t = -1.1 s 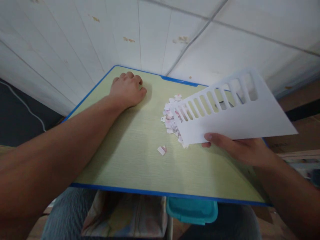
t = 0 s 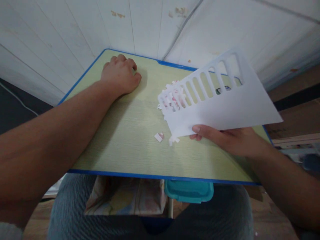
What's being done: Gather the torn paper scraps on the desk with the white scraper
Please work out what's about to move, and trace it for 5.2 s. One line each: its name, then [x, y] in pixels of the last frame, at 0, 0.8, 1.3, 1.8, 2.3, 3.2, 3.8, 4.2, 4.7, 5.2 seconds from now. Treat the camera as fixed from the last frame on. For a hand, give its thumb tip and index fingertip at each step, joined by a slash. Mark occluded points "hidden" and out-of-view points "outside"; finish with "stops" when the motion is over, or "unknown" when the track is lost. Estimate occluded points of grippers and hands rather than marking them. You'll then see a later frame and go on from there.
white slotted plastic scraper: [219, 100] [221, 108] [218, 113] [207, 130] [221, 96] [219, 120] [241, 144] [240, 147] [242, 137] [233, 122]
pile of torn paper scraps: [171, 99] [171, 99] [171, 99] [171, 99] [171, 99] [171, 99] [171, 99] [171, 99] [171, 99] [170, 109]
left hand: [141, 74]/[139, 70] [143, 75]/[139, 70] [141, 75]/[137, 69] [146, 72]/[134, 69] [138, 76]/[139, 71] [142, 89]/[138, 80] [141, 90]/[139, 80] [136, 87]/[135, 83] [133, 86]/[134, 82] [133, 85]/[135, 82]
right hand: [192, 130]/[199, 139] [196, 141]/[206, 148] [195, 148]/[205, 154] [200, 161]/[211, 167] [188, 127]/[199, 140] [193, 132]/[192, 143] [215, 153]/[217, 166] [215, 157]/[218, 172] [212, 144]/[212, 152] [203, 131]/[204, 137]

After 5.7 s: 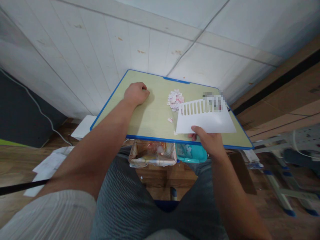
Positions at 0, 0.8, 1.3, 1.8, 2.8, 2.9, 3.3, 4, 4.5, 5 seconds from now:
white slotted plastic scraper: [204, 117] [212, 120] [215, 110] [208, 112] [201, 107] [201, 107] [204, 108] [204, 109] [196, 109] [200, 112]
white and pink paper scrap: [170, 120] [170, 120] [170, 120] [170, 120] [170, 120] [170, 120] [170, 120] [170, 120] [168, 119] [169, 128]
left hand: [146, 92]/[147, 90] [146, 92]/[147, 90] [146, 92]/[147, 91] [146, 92]/[147, 90] [169, 118]/[173, 102] [168, 118]/[173, 101] [167, 117]/[171, 101] [155, 94]/[153, 88] [152, 92]/[150, 88] [152, 93]/[150, 88]
right hand: [191, 127]/[193, 136] [201, 129]/[205, 136] [199, 117]/[200, 122] [195, 122]/[196, 130] [187, 116]/[187, 123] [188, 116]/[187, 123] [189, 114]/[189, 121] [190, 118]/[190, 122] [184, 117]/[184, 127] [189, 122]/[191, 129]

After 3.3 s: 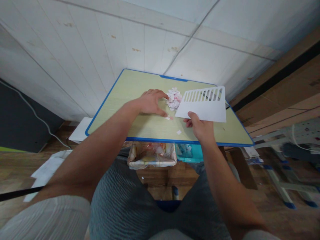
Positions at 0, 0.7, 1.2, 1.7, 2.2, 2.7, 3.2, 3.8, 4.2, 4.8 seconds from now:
white slotted plastic scraper: [202, 106] [203, 108] [195, 108] [199, 111] [203, 111] [209, 115] [211, 114] [208, 108] [203, 108] [193, 116]
white and pink paper scrap: [169, 118] [169, 118] [166, 119] [167, 128] [179, 132] [185, 137] [190, 142] hidden hidden hidden
left hand: [165, 117]/[169, 100] [152, 93]/[150, 88] [149, 92]/[147, 87] [149, 92]/[147, 88] [148, 92]/[146, 87] stops
right hand: [188, 113]/[188, 120] [189, 117]/[189, 121] [183, 116]/[183, 126] [188, 121]/[190, 129] [191, 123]/[193, 131] [200, 125]/[203, 128] [203, 124]/[206, 126] [193, 116]/[195, 120] [189, 117]/[190, 123] [182, 128]/[185, 137]

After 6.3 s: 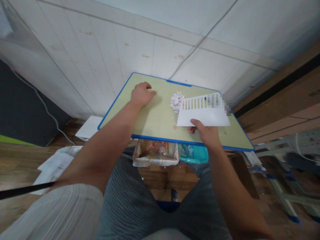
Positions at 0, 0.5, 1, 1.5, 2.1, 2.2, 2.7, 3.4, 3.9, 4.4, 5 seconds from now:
white slotted plastic scraper: [202, 112] [201, 115] [195, 120] [195, 119] [195, 120] [195, 119] [198, 118] [198, 118] [196, 119] [206, 115] [194, 97]
right hand: [191, 119]/[192, 125] [187, 125]/[189, 134] [184, 129]/[187, 138] [183, 129]/[186, 139] [183, 129]/[186, 140] [183, 129]/[186, 139] [184, 126]/[186, 136] [185, 127]/[186, 136] [184, 128]/[186, 138] [193, 119]/[193, 128] [183, 107]/[188, 119]

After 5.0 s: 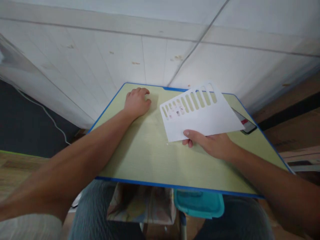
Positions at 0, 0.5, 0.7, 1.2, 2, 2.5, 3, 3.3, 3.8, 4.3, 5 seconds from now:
white slotted plastic scraper: [199, 115] [201, 123] [200, 134] [197, 144] [209, 96] [195, 97] [220, 111] [232, 109] [231, 111] [234, 111] [213, 132]
pile of torn paper scraps: [176, 109] [176, 109] [176, 109] [176, 109] [176, 109] [176, 109] [176, 121] stops
right hand: [182, 133]/[191, 147] [182, 143]/[188, 156] [180, 161]/[185, 172] [179, 171]/[186, 183] [197, 111]/[200, 113] [186, 112]/[192, 118] [201, 126]/[208, 138] [206, 127]/[214, 140] [203, 130]/[213, 143] [205, 131]/[216, 142] [187, 159]/[195, 165]

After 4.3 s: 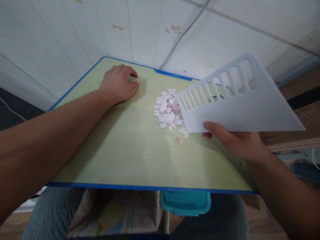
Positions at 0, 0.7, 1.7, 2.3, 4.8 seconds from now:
white slotted plastic scraper: [236, 102] [210, 126] [199, 131] [203, 126] [201, 126]
right hand: [199, 124]/[209, 138] [177, 157]/[185, 164] [169, 172]/[168, 178] [172, 165]/[171, 177] [173, 159]/[183, 170]

